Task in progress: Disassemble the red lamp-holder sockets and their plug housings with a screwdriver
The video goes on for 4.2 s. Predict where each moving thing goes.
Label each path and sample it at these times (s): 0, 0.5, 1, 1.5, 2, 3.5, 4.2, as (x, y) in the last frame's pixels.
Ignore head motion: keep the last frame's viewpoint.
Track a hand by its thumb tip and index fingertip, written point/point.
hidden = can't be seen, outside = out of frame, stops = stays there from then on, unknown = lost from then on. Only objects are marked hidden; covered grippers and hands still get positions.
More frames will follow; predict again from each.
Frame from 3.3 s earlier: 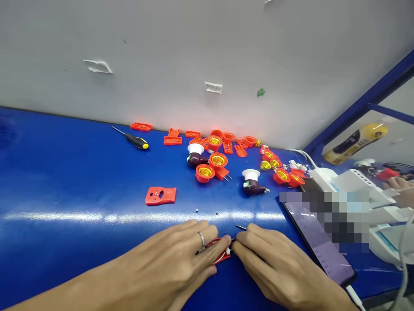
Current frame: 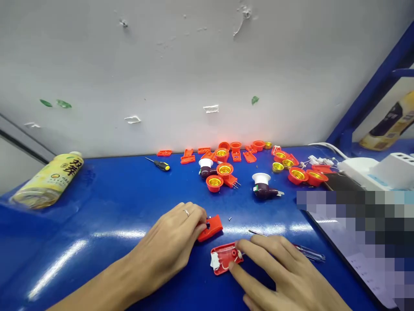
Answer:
red plug housing base with pins: (226, 257) (225, 253) (235, 251) (232, 250) (231, 251) (239, 259) (245, 259)
red plug housing cover: (210, 228) (209, 235) (232, 248) (230, 246) (230, 248) (237, 253) (243, 254)
small metal screw: (207, 218) (207, 218) hidden hidden hidden (219, 226) hidden
left hand: (201, 221)/(204, 230) (198, 229)/(202, 244) (212, 245)/(225, 258) (207, 241)/(221, 254) (209, 247)/(222, 258) (215, 222)/(218, 230) (223, 251)/(241, 263)
right hand: (256, 275)/(232, 265) (234, 274)/(227, 253) (274, 250)/(258, 236) (258, 255)/(251, 233) (268, 250)/(253, 236) (317, 264)/(305, 237) (312, 262)/(302, 235)

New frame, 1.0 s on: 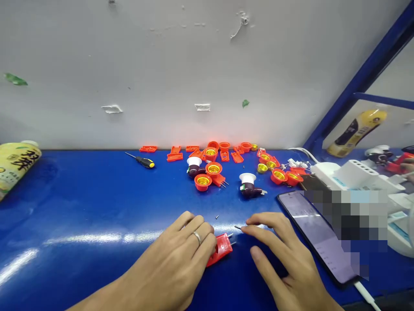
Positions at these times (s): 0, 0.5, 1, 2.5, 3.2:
red plug housing base with pins: (222, 251) (219, 249) (218, 251) (226, 258) (232, 257)
red plug housing cover: (219, 247) (217, 246) (217, 247) (224, 252) (230, 252)
left hand: (200, 246)/(212, 258) (195, 242)/(208, 255) (196, 248)/(209, 258) (203, 222)/(206, 230) (211, 250)/(228, 261)
right hand: (258, 246)/(245, 234) (244, 252)/(238, 231) (253, 246)/(240, 234) (293, 256)/(284, 232) (289, 254)/(282, 231)

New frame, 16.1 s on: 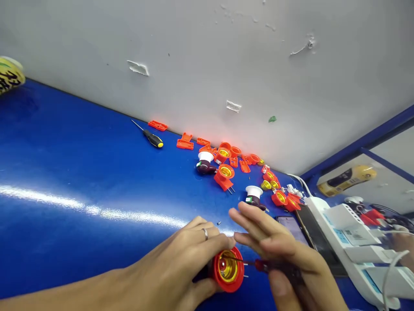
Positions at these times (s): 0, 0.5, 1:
screwdriver with clear red handle: (260, 265) (266, 272) (272, 278)
left hand: (223, 279)/(230, 265) (222, 281)/(234, 264) (218, 278)/(227, 274)

